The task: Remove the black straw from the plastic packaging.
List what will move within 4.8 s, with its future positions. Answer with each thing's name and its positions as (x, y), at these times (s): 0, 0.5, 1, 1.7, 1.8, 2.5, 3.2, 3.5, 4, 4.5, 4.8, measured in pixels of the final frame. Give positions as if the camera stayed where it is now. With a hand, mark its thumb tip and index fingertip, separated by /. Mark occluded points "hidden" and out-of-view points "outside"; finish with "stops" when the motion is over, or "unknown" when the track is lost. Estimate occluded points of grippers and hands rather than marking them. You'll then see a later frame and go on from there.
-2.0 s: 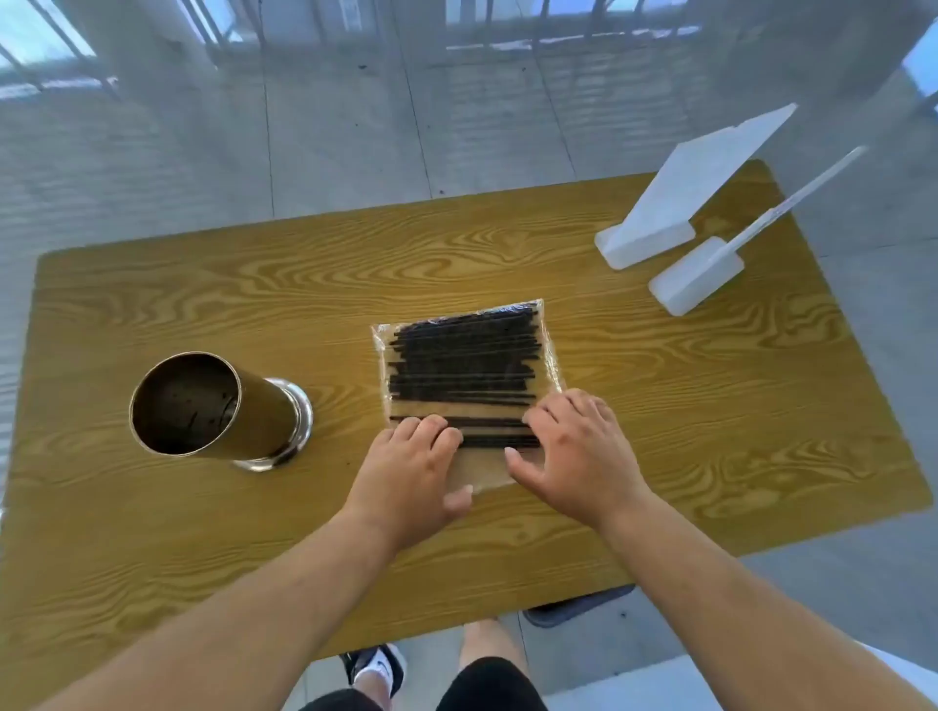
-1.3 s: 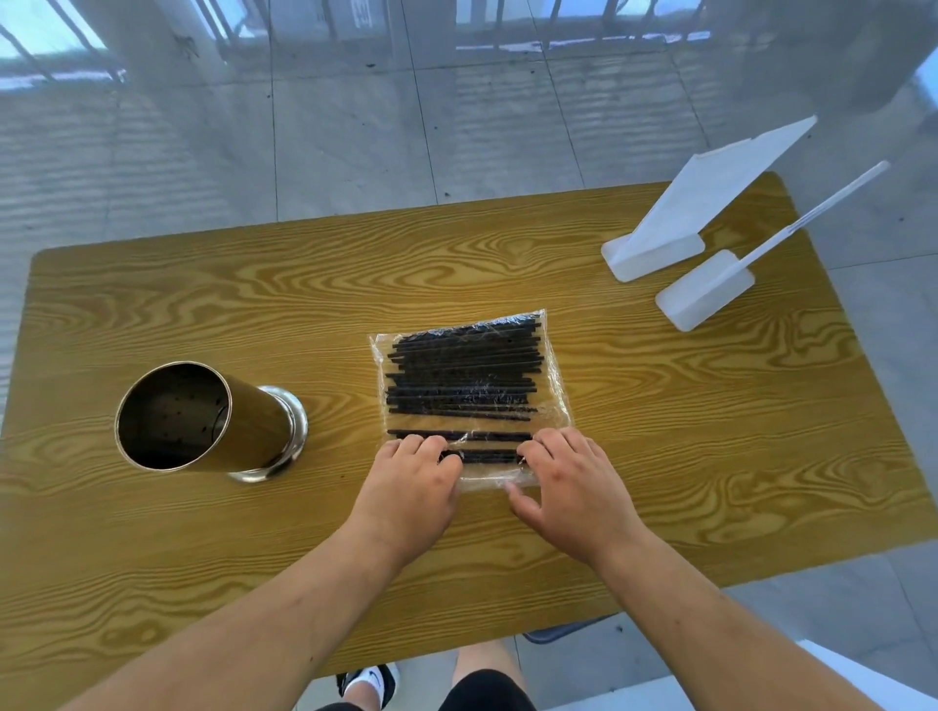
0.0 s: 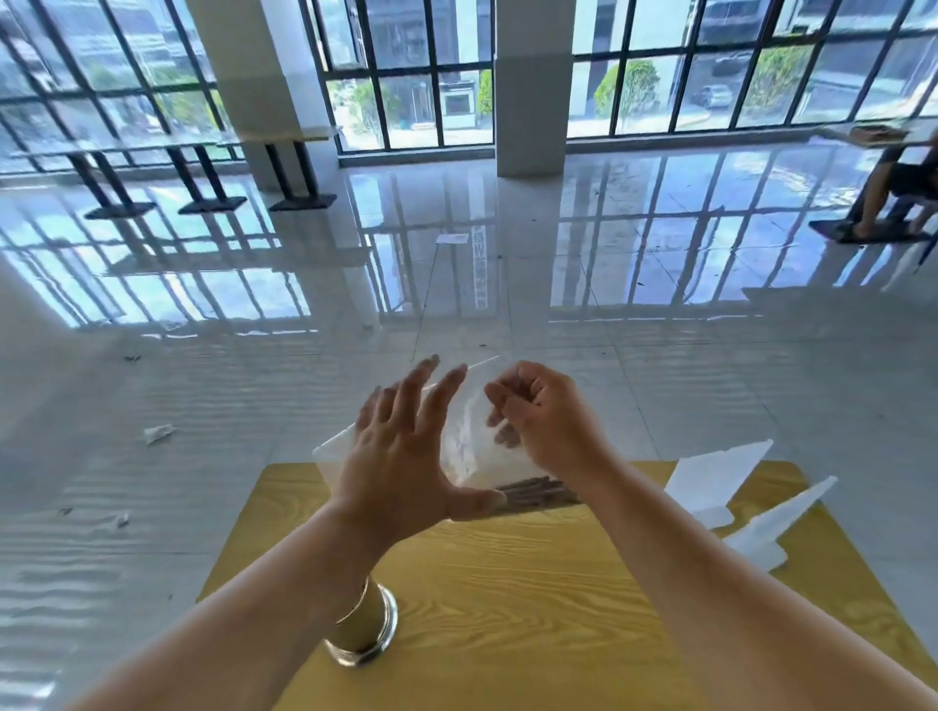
clear plastic bag: (469, 447) (426, 453) (346, 441) (210, 406) (212, 406) (312, 387) (338, 380) (338, 377) (328, 367) (321, 359) (334, 359)
bundle of black straws: (528, 495) (463, 509) (368, 513) (313, 470) (317, 457) (428, 401) (465, 381) (466, 377) (455, 366) (434, 359) (436, 361)
left hand: (503, 497)/(452, 368) (384, 396)/(391, 390) (340, 307)/(338, 341) (46, 294)/outside (51, 309)/(22, 287) (199, 305)/(206, 304) (215, 298)/(198, 296) (202, 314)/(202, 314) (176, 289)/(163, 297) (166, 275)/(193, 270) (205, 303)/(225, 308)
right hand: (488, 385)/(491, 399) (454, 385)/(462, 410) (493, 441)/(521, 416) (357, 395)/(352, 402) (354, 380)/(355, 379) (448, 317)/(447, 313) (483, 302)/(472, 297) (482, 298)/(476, 296) (480, 288)/(474, 286) (456, 278)/(450, 276) (454, 281)/(450, 279)

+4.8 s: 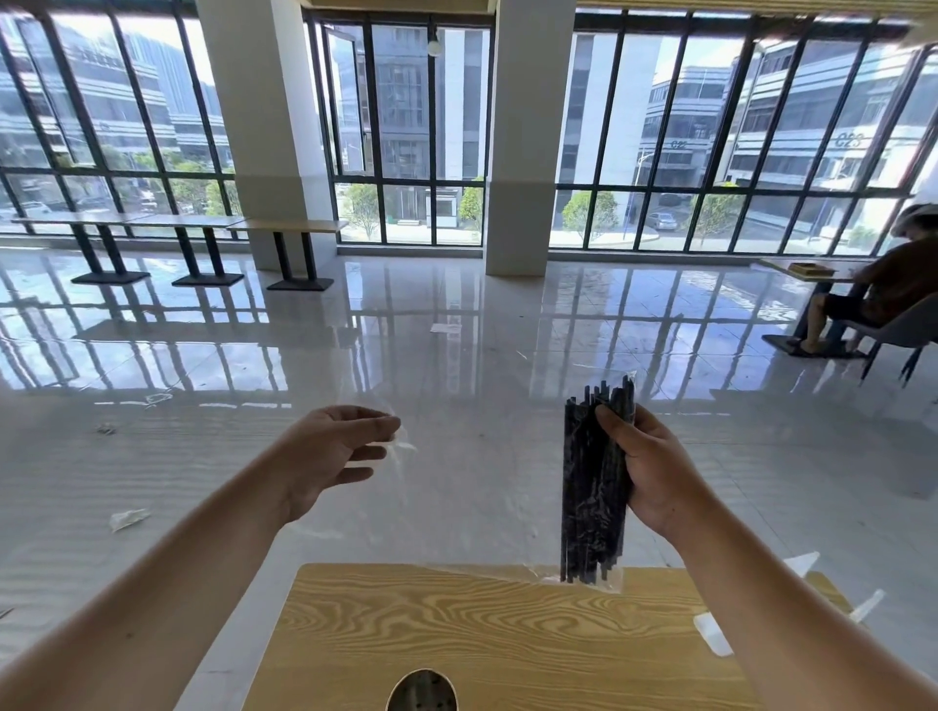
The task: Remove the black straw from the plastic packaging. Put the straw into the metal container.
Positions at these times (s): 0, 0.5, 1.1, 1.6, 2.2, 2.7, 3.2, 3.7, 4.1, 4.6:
clear plastic bag: (495, 476) (490, 468) (480, 465) (481, 449) (497, 444) (507, 490) (518, 582) (521, 617) (551, 623) (497, 612)
bundle of black straws: (595, 484) (601, 479) (585, 476) (566, 464) (521, 490) (544, 541) (559, 643) (554, 685) (583, 701) (543, 684)
left hand: (399, 424)/(396, 424) (347, 366)/(351, 382) (358, 386)/(354, 395) (359, 387)/(356, 396) (358, 408)/(368, 409) (379, 451)/(371, 460) (409, 564)/(352, 592) (408, 585)/(420, 637) (428, 596)/(444, 661) (367, 681)/(408, 678)
right hand: (597, 413)/(587, 409) (607, 409)/(599, 404) (614, 391)/(585, 403) (635, 374)/(613, 371) (624, 368)/(608, 367) (640, 412)/(624, 415) (623, 515)/(606, 518) (638, 546)/(620, 550) (661, 548)/(642, 554) (577, 525)/(567, 533)

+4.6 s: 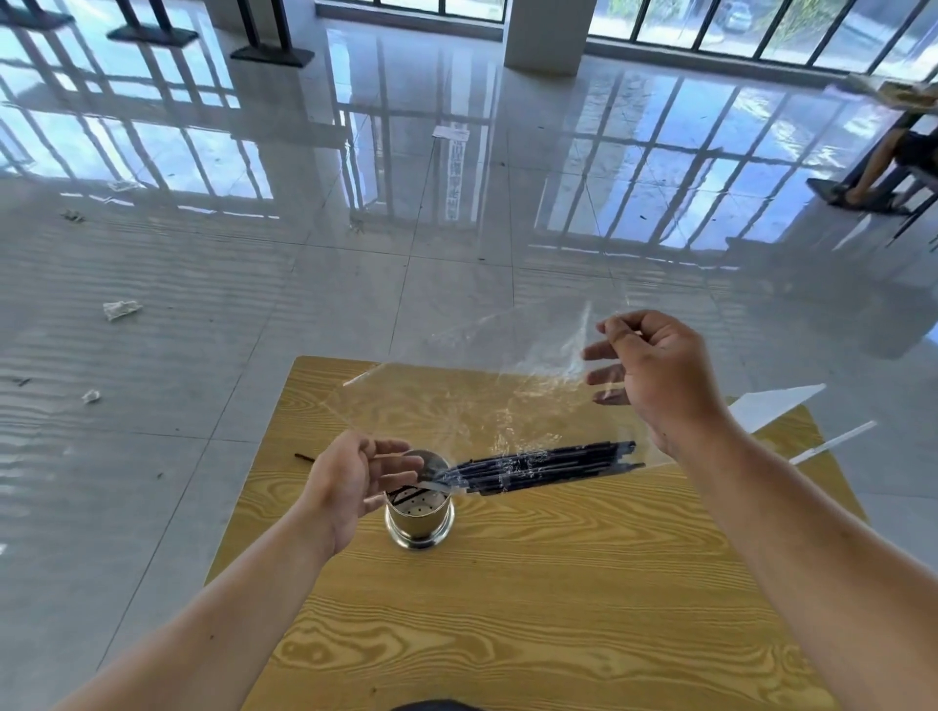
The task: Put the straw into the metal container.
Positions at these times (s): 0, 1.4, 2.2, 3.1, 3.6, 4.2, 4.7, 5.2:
clear plastic bag: (506, 403) (450, 356) (610, 389) (624, 429) (660, 336) (643, 370) (674, 440) (657, 416)
bundle of black straws: (539, 468) (417, 478) stops
left hand: (367, 452)/(408, 454) (383, 449)/(390, 448) (470, 417)/(450, 411) (588, 395)/(590, 391) (617, 312)/(626, 308) (577, 306)/(596, 299) (605, 299)/(622, 352) (585, 420)/(600, 419)
right hand: (612, 323)/(598, 331) (481, 217)/(479, 243) (768, 307)/(749, 313) (726, 502)/(727, 495) (755, 392)/(739, 383) (764, 354)/(749, 335) (777, 374)/(755, 384) (747, 435)/(753, 430)

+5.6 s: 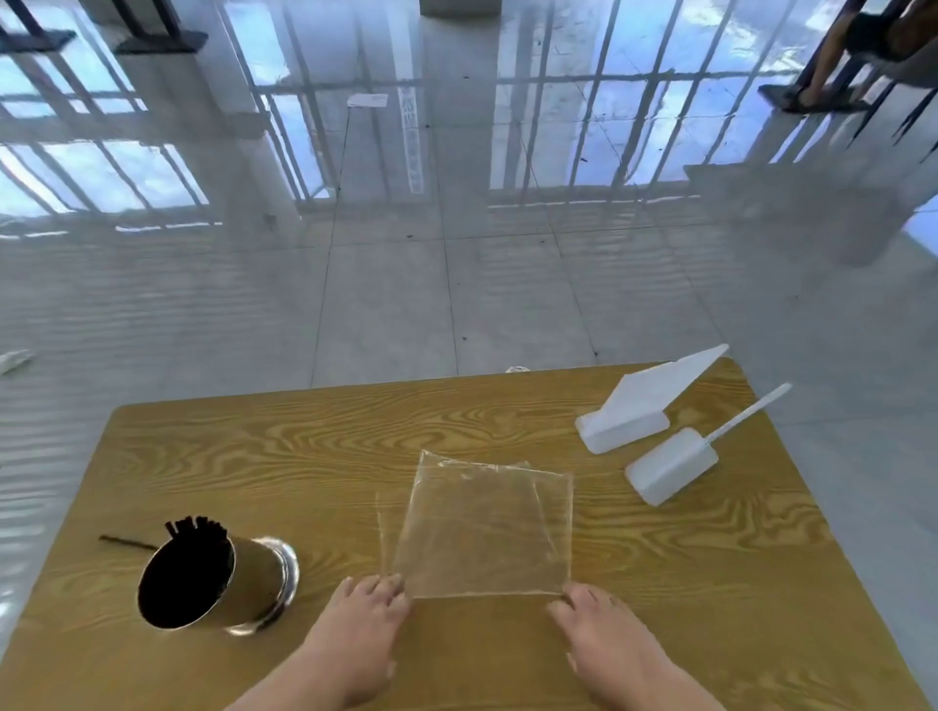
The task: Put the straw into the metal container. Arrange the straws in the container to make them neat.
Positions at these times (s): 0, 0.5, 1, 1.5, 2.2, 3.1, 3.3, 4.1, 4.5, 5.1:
bundle of black straws: (186, 573) (186, 573) (186, 573) (186, 573) (186, 573) (179, 580) (188, 579) (151, 593) (137, 594) (137, 594)
single black straw: (129, 542) (129, 542) (129, 542) (149, 556) (181, 561) hidden hidden hidden hidden hidden
left hand: (392, 657)/(409, 588) (381, 540)/(368, 481) (109, 497)/(90, 462) (136, 559)/(158, 522) (154, 576)/(160, 568) (162, 586)/(156, 541) (180, 568)/(173, 506) (159, 559)/(140, 580) (82, 507)/(66, 508) (54, 524)/(67, 520)
right hand: (582, 632)/(553, 599) (420, 544)/(438, 478) (188, 543)/(225, 459) (98, 570)/(154, 503) (190, 561)/(202, 551) (193, 575)/(211, 532) (198, 568)/(222, 514) (181, 562)/(194, 542) (194, 548)/(195, 529) (71, 463)/(119, 468)

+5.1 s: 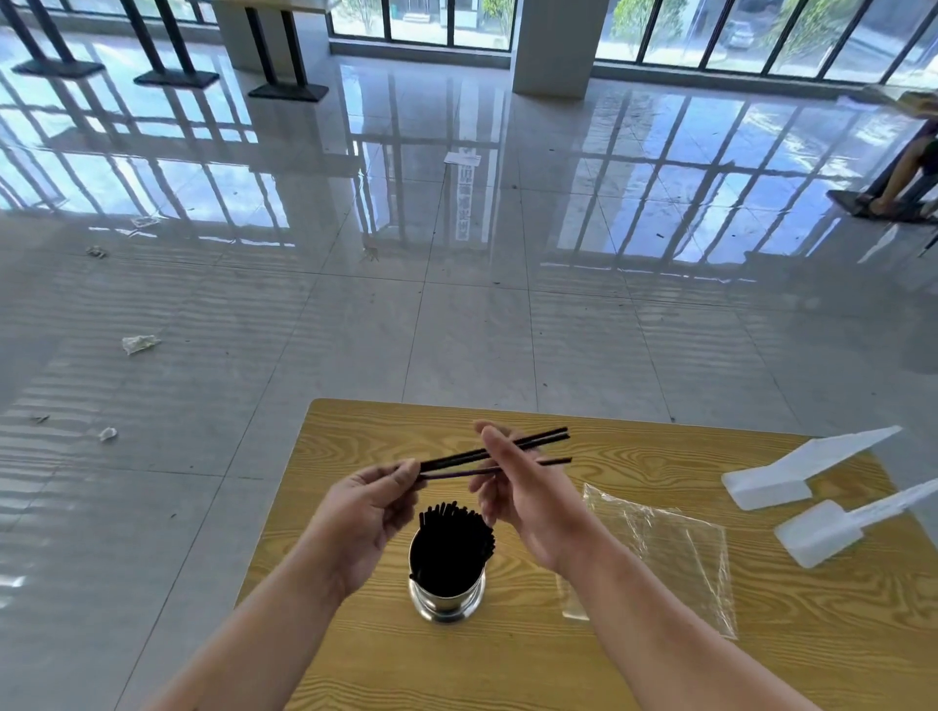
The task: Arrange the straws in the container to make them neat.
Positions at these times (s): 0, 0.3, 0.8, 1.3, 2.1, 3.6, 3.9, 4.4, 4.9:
single black straw: hidden hidden hidden hidden (496, 484) (496, 484) (383, 543) (384, 531) (492, 454)
left hand: (418, 478)/(420, 477) (452, 573)/(411, 492) (443, 535)/(443, 526) (464, 533)/(446, 486) (429, 473)/(426, 476) (369, 510)/(375, 520) (370, 565)/(358, 558) (355, 572)/(352, 585) (452, 511)/(446, 505)
right hand: (479, 432)/(465, 443) (482, 460)/(487, 507) (464, 538)/(468, 530) (468, 532)/(470, 522) (478, 520)/(472, 524) (466, 468)/(463, 493) (458, 523)/(455, 514) (481, 526)/(475, 524) (450, 450)/(447, 466)

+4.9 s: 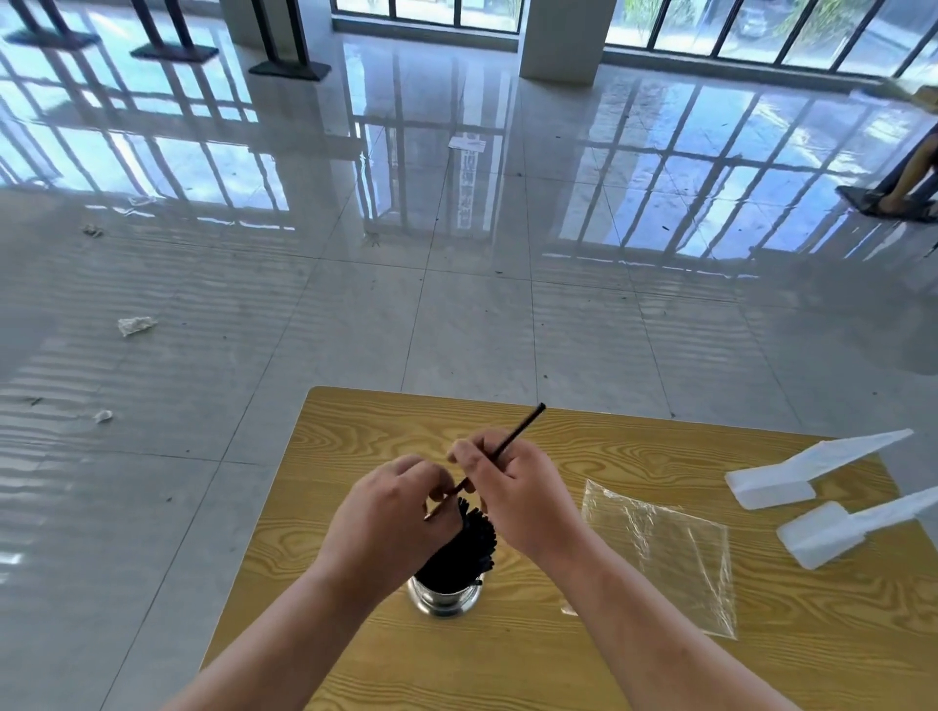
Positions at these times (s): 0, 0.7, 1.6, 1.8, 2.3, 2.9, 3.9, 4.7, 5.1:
left hand: (455, 507)/(449, 501) (473, 589)/(457, 546) (452, 509)/(455, 507) (434, 473)/(436, 472) (413, 454)/(414, 445) (415, 500)/(413, 505) (456, 523)/(430, 479) (446, 484)/(438, 489) (411, 380)/(413, 378)
right hand: (455, 446)/(452, 462) (485, 536)/(488, 537) (497, 520)/(486, 531) (508, 503)/(495, 515) (479, 469)/(462, 463) (512, 458)/(515, 486) (465, 537)/(473, 517) (489, 514)/(488, 513) (490, 495)/(480, 487)

